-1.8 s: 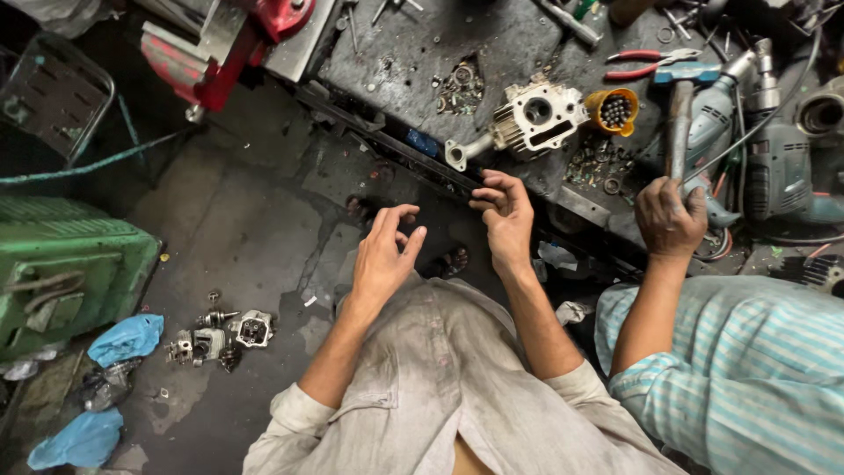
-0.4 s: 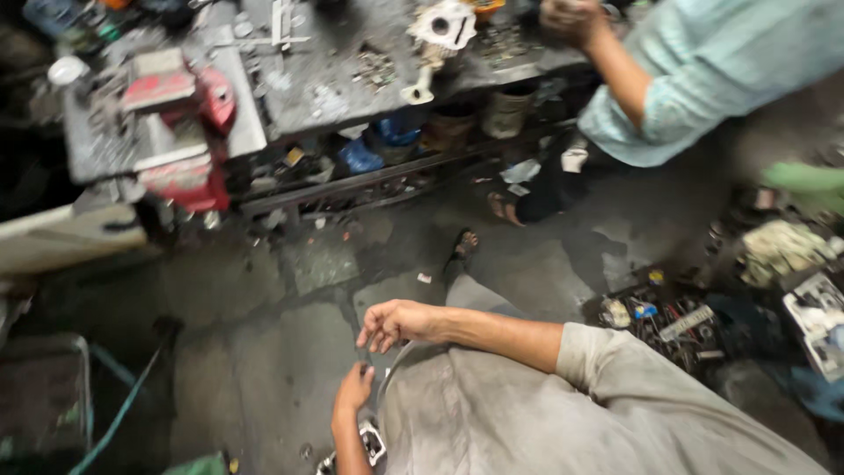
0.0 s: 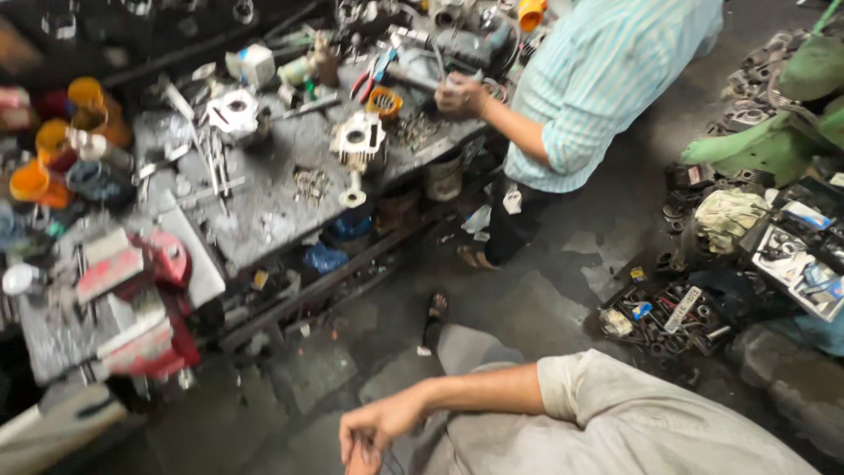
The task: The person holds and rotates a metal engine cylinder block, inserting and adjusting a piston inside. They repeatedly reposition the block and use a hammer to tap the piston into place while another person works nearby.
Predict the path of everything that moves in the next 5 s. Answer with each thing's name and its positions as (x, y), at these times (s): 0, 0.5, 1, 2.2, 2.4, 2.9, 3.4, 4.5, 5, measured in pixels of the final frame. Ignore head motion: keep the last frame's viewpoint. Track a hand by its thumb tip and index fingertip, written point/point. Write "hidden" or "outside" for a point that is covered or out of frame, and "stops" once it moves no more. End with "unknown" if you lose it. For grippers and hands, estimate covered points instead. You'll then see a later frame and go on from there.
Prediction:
metal engine cylinder head with intake pipe: (357, 140) (357, 140) (357, 140) (353, 138) (314, 157) (264, 197) (253, 191) (258, 170) (258, 170)
left hand: (395, 418)/(378, 414) (383, 283)/(370, 273) (332, 220)/(340, 218) (352, 161)/(332, 173) (320, 184)/(304, 189) (278, 230)/(253, 229) (275, 239)/(256, 238) (225, 228)/(214, 229) (225, 151)/(223, 150)
right hand: (380, 455)/(352, 451) (405, 222)/(393, 207) (391, 206)/(378, 186) (397, 168)/(391, 166) (389, 162)/(384, 160) (310, 172)/(305, 171) (277, 169)/(267, 161) (278, 151)/(276, 150) (374, 139)/(369, 149)

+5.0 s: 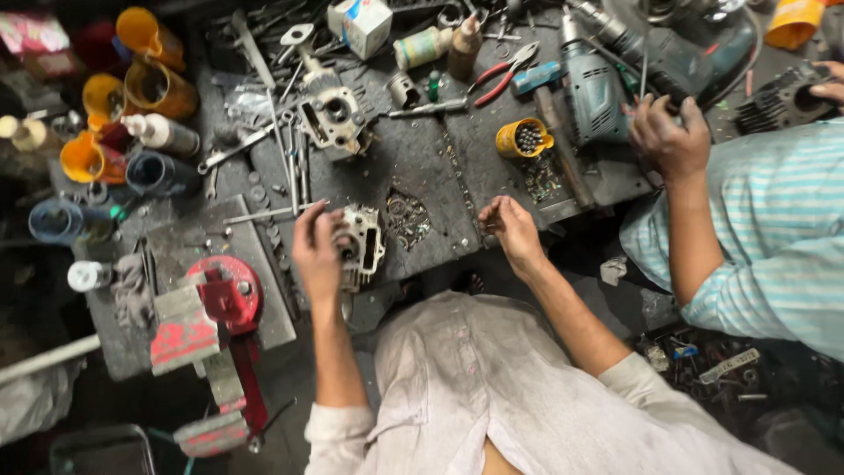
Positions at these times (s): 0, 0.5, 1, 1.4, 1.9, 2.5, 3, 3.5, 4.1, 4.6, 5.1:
left hand: (322, 217)/(319, 203) (355, 223)/(348, 216) (360, 217)/(341, 215) (374, 254)/(368, 251) (355, 235)/(351, 229) (353, 223)/(348, 221) (389, 252)/(382, 252) (373, 234)/(371, 227) (369, 249)/(364, 243) (377, 228)/(367, 234) (375, 230)/(364, 234)
right hand: (502, 198)/(490, 205) (470, 252)/(462, 245) (459, 258)/(451, 256) (467, 256)/(459, 254) (452, 260)/(445, 259) (458, 260)/(451, 259) (461, 256)/(454, 255) (449, 260)/(442, 259) stops

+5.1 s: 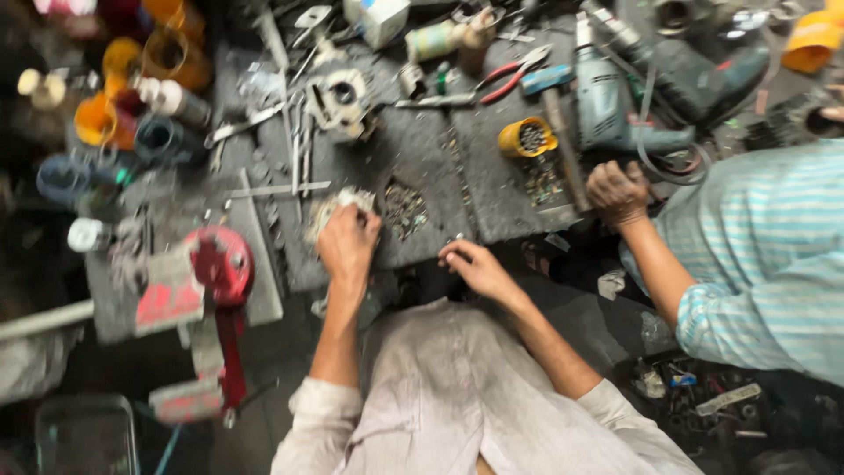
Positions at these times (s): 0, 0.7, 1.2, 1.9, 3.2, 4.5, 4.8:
left hand: (370, 214)/(359, 217) (397, 236)/(396, 231) (379, 213)/(363, 180) (370, 210)/(360, 184) (354, 257)/(341, 236) (363, 258)/(349, 242) (322, 267)/(316, 264)
right hand: (446, 256)/(440, 256) (445, 251)/(438, 250) (444, 254)/(437, 253) (445, 254)/(440, 254) (426, 259)/(418, 254) (438, 269)/(430, 265) (443, 278)/(434, 275)

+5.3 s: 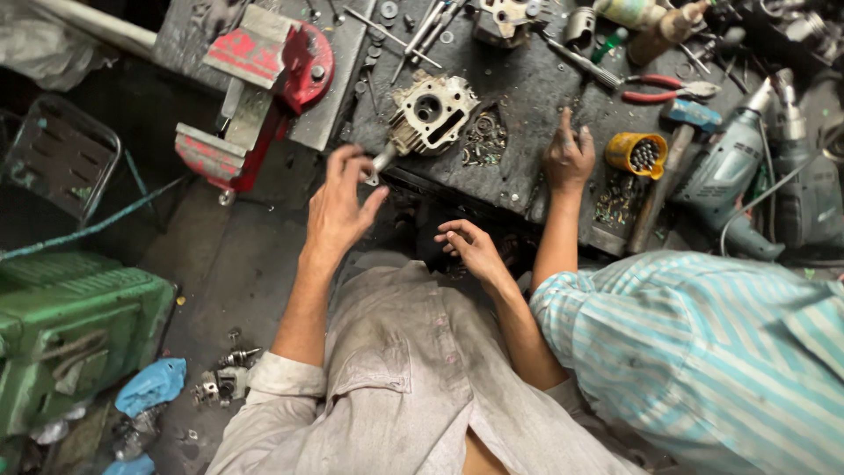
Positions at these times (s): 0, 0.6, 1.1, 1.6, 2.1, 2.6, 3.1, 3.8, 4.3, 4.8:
metal engine cylinder head with intake pipe: (431, 113) (431, 113) (436, 120) (445, 131) (442, 148) (438, 140) (436, 129) (437, 132) (471, 165) (479, 160)
left hand: (379, 189)/(367, 167) (347, 155)/(339, 121) (379, 173)/(373, 126) (374, 151)/(359, 122) (444, 107)/(436, 76) (431, 188)/(421, 100) (407, 170)/(426, 81) (413, 165)/(419, 79) (450, 190)/(454, 116) (464, 191)/(465, 103)
right hand: (449, 234)/(441, 228) (476, 168)/(484, 157) (438, 108)/(468, 69) (472, 120)/(494, 101) (448, 182)/(448, 182) (442, 147)/(448, 129) (432, 145)/(449, 111) (436, 165)/(479, 122) (476, 193)/(511, 156) (486, 187)/(520, 148)

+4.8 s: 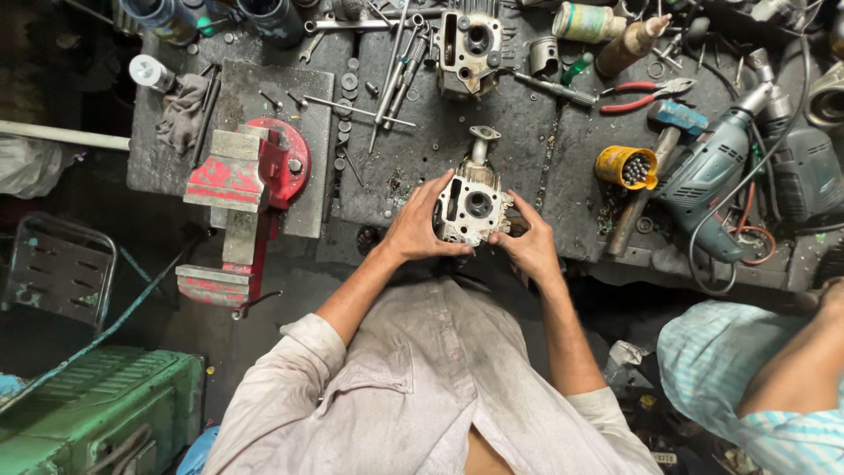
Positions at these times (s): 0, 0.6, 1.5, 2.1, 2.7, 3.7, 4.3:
steel punch rod: (557, 90) (557, 90) (557, 90) (548, 99) (525, 175) (543, 210) (513, 212)
left hand: (468, 253)/(448, 169) (468, 250)/(447, 174) (461, 256)/(451, 177) (466, 254)/(454, 175) (464, 252)/(452, 178) (463, 256)/(448, 184) (472, 253)/(450, 186)
right hand: (487, 238)/(511, 191) (485, 240)/(511, 187) (496, 235)/(511, 188) (561, 121)/(575, 104) (494, 186)/(506, 155) (534, 213)/(544, 204) (508, 219)/(519, 210)

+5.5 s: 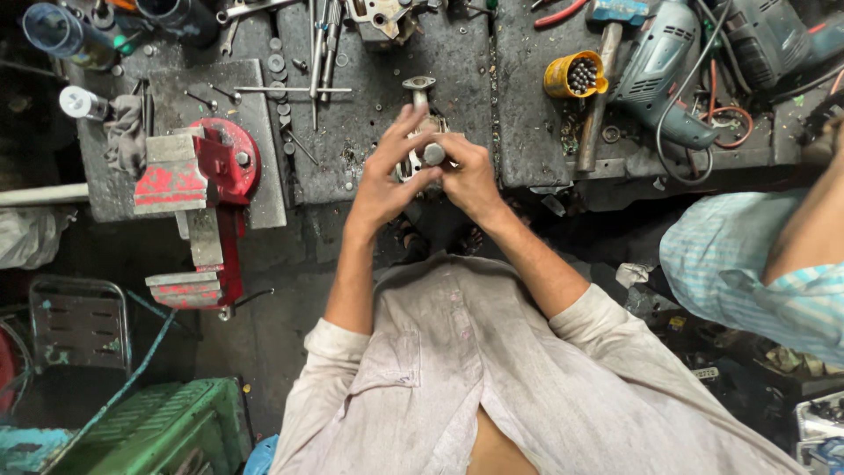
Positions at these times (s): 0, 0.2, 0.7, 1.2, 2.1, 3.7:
hammer with blue head: (607, 62) (607, 62) (607, 62) (616, 51) (533, 195) (486, 158)
left hand: (433, 175)/(424, 129) (441, 159)/(448, 141) (420, 153)/(439, 143) (416, 153)/(436, 143) (424, 151)/(440, 137) (428, 152)/(444, 136)
right hand: (433, 160)/(427, 145) (436, 163)/(434, 141) (566, 144)/(582, 127) (603, 96)/(624, 84) (523, 218)/(531, 183) (483, 209)/(494, 208)

